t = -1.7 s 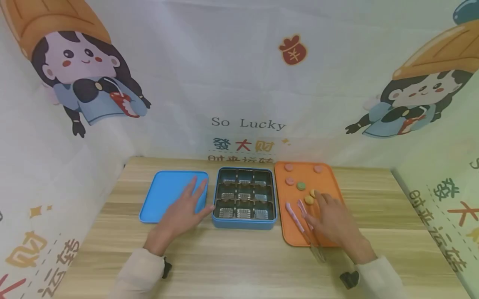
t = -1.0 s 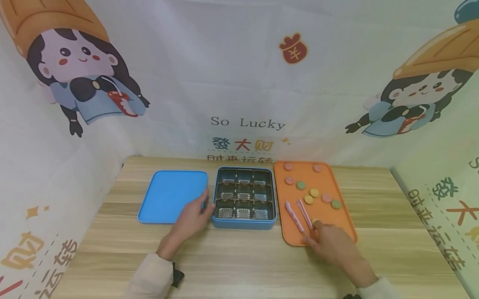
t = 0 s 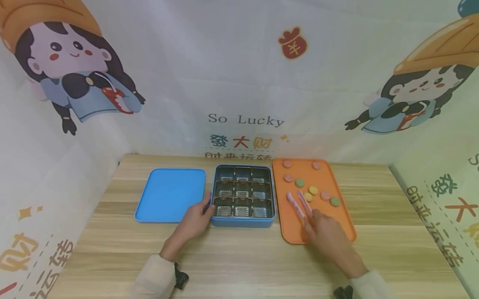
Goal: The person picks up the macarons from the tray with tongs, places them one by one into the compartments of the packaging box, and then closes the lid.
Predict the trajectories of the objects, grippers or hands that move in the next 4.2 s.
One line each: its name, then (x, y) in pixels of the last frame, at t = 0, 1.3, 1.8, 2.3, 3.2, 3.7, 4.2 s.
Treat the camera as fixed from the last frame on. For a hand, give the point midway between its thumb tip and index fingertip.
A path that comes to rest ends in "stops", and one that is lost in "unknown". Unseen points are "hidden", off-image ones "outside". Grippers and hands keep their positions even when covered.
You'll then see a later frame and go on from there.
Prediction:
pink-tipped tongs: (304, 213) (307, 192) (299, 185) (285, 185) (272, 187) stops
green macaron: (299, 183) (300, 179) (290, 169) (274, 170) (261, 175) (260, 176) (258, 182)
right hand: (298, 217) (301, 199) (294, 195) (282, 193) (272, 194) (269, 191) (270, 189)

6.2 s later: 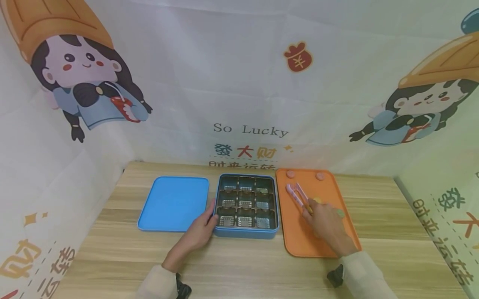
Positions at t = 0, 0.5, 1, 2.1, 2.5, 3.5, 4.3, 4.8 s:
pink-tipped tongs: (302, 200) (301, 197) (294, 191) (267, 193) (264, 195) (278, 187) (301, 186) (300, 186)
pink macaron: (292, 188) (292, 185) (284, 178) (258, 180) (253, 182) (245, 189) stops
right hand: (295, 206) (296, 204) (291, 201) (268, 199) (264, 201) (275, 192) (294, 192) (294, 193)

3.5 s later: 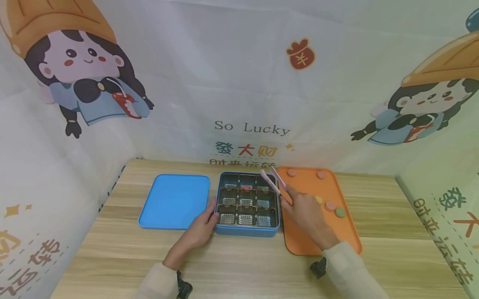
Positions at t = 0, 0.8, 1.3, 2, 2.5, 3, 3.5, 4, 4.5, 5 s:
pink-tipped tongs: (278, 186) (301, 186) (301, 186) (301, 185) (300, 184) (288, 178) (277, 177) (262, 183) (250, 188) (248, 190)
pink macaron: (291, 173) (291, 173) (291, 173) (291, 173) (291, 172) (278, 165) (265, 164) (251, 172) (238, 178) (234, 180)
right hand: (275, 191) (295, 192) (295, 192) (295, 192) (295, 191) (285, 187) (273, 184) (263, 190) (251, 192) (248, 193)

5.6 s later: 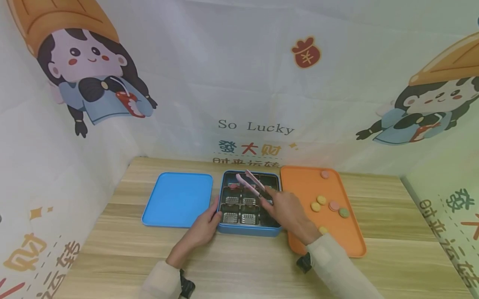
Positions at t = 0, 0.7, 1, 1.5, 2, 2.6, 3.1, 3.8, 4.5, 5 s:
pink-tipped tongs: (255, 187) (295, 177) (305, 179) (329, 184) (333, 187) (334, 187) (328, 186) (309, 189) (298, 197) (294, 205)
pink macaron: (325, 174) (325, 174) (325, 174) (325, 174) (325, 174) (325, 175) (320, 173) (299, 177) (285, 185) (277, 193)
right hand: (256, 190) (287, 181) (300, 186) (321, 191) (326, 194) (326, 193) (322, 193) (305, 201) (299, 204) (294, 208)

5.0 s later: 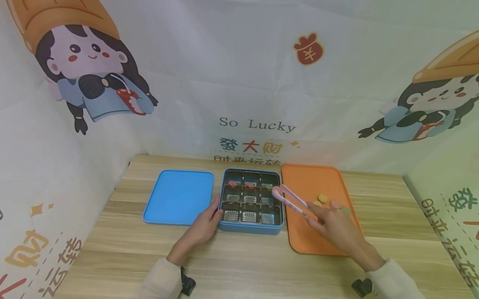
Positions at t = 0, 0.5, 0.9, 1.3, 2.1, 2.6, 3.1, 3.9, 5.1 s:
pink-tipped tongs: (295, 203) (291, 207) (292, 207) (302, 204) (339, 208) (338, 210) (338, 209) (323, 202) (286, 201)
pink macaron: (278, 191) (274, 195) (268, 200) stops
yellow macaron: (323, 198) (323, 198) (323, 198) (323, 198) (323, 198) (323, 198) (323, 196) (309, 188) (269, 189)
right hand: (295, 206) (293, 209) (293, 210) (302, 209) (334, 213) (331, 213) (331, 212) (320, 207) (287, 205)

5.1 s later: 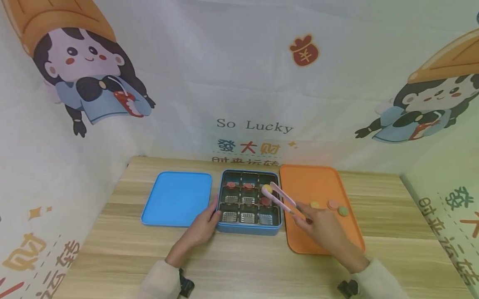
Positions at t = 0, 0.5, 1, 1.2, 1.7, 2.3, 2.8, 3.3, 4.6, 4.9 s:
pink-tipped tongs: (284, 202) (272, 204) (269, 206) (270, 206) (271, 206) (287, 203) (315, 208) (330, 215) (329, 214) (323, 209)
yellow macaron: (267, 189) (255, 193) (253, 196) (254, 196) (249, 201) stops
yellow macaron: (314, 205) (314, 205) (314, 205) (314, 205) (314, 205) (314, 205) (314, 205) (314, 205) (314, 200) (307, 194)
right hand: (285, 205) (273, 207) (272, 209) (273, 208) (274, 209) (289, 208) (312, 214) (326, 219) (325, 219) (319, 214)

